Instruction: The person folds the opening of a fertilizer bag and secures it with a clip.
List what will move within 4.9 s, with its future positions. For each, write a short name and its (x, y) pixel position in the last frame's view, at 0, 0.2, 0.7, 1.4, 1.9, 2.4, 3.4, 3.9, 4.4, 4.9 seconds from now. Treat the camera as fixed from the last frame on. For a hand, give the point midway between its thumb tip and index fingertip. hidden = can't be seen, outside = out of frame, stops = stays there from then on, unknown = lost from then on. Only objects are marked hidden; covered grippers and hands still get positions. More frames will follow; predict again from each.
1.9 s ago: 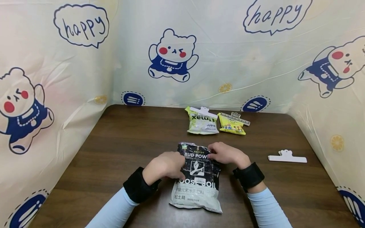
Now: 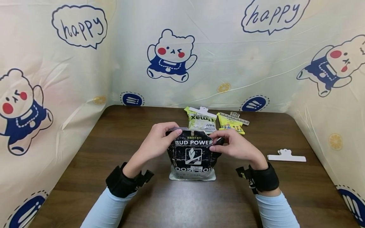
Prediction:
black and gray fertilizer bag: (193, 159) (193, 158) (193, 159) (193, 161) (194, 163) (194, 163) (193, 163) (192, 164) (193, 167) (192, 168)
left hand: (176, 133) (176, 133) (176, 133) (189, 152) (189, 156) (189, 157) (188, 155) (186, 152) (187, 153) (181, 151)
right hand: (204, 146) (204, 145) (201, 141) (198, 143) (197, 146) (208, 142) unknown

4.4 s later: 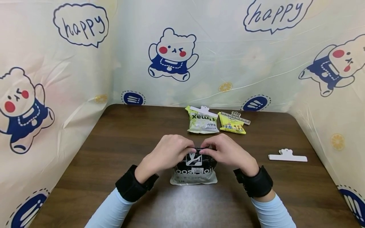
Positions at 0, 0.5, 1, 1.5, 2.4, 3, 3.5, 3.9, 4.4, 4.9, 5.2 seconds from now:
black and gray fertilizer bag: (194, 167) (193, 167) (194, 164) (195, 161) (191, 163) (188, 164) stops
left hand: (188, 152) (182, 150) (183, 147) (185, 146) (186, 147) (185, 148) (184, 147) (185, 148) (180, 147) (181, 146) (183, 147)
right hand: (195, 153) (195, 153) (195, 150) (194, 150) (198, 152) (197, 150) (202, 151) (193, 148) stops

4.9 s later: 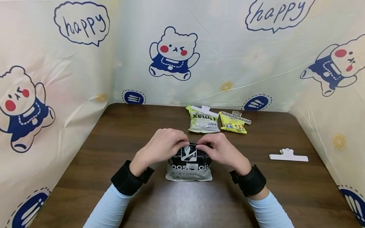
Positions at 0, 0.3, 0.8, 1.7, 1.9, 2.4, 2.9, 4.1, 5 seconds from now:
white bag clip: (288, 156) (288, 156) (288, 156) (288, 156) (287, 156) (284, 155) (281, 155) (252, 152) (235, 145)
right hand: (192, 148) (192, 148) (193, 149) (268, 145) (280, 148) (281, 151) (276, 151) (246, 149) (230, 143)

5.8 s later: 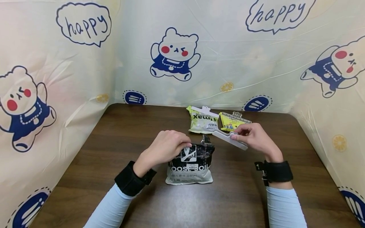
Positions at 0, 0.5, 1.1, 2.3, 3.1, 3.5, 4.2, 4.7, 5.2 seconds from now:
black and gray fertilizer bag: (189, 165) (189, 165) (192, 166) (197, 170) stops
white bag clip: (230, 139) (221, 143) (213, 149) (212, 151) (213, 152) (211, 152) (208, 152) (207, 152) (205, 152)
right hand: (228, 138) (219, 142) (209, 149) (206, 149) (207, 150) (205, 150) (202, 151) (201, 150) (199, 150)

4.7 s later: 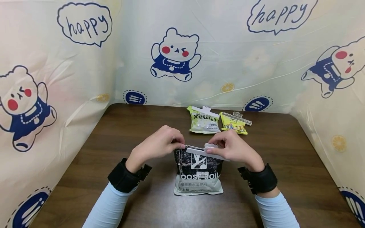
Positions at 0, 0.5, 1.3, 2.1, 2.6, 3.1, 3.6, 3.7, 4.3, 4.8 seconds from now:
black and gray fertilizer bag: (198, 172) (199, 172) (199, 171) (197, 169) (196, 168) (197, 168) (195, 167) (194, 166) (184, 161) (178, 156)
white bag clip: (208, 153) (205, 153) (205, 149) (201, 147) (201, 149) (201, 149) (200, 148) (198, 147) (188, 144) (183, 140)
left hand: (179, 147) (180, 147) (179, 143) (179, 142) (196, 162) (203, 185) (199, 181) (198, 180) (190, 174) (182, 167)
right hand: (202, 151) (199, 150) (207, 154) (205, 153) (204, 155) (205, 154) (204, 164) (202, 165) (192, 162) (186, 159)

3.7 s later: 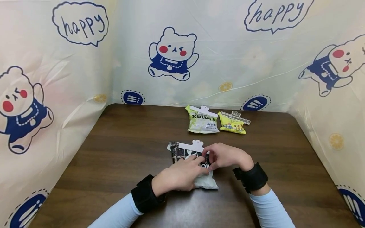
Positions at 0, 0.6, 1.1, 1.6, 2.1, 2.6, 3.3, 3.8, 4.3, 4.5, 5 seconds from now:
black and gray fertilizer bag: (192, 166) (182, 161) (177, 156) (170, 148) (170, 148) (168, 144) (164, 139) (162, 135) stops
white bag clip: (197, 147) (187, 144) (181, 140) (175, 133) (175, 133) (173, 130) (171, 125) (169, 122) stops
left hand: (197, 180) (189, 174) (181, 167) (175, 157) (173, 158) (172, 152) (167, 145) (166, 143) (168, 152) stops
right hand: (201, 165) (190, 162) (185, 159) (184, 162) (181, 165) (181, 166) (187, 160) stops

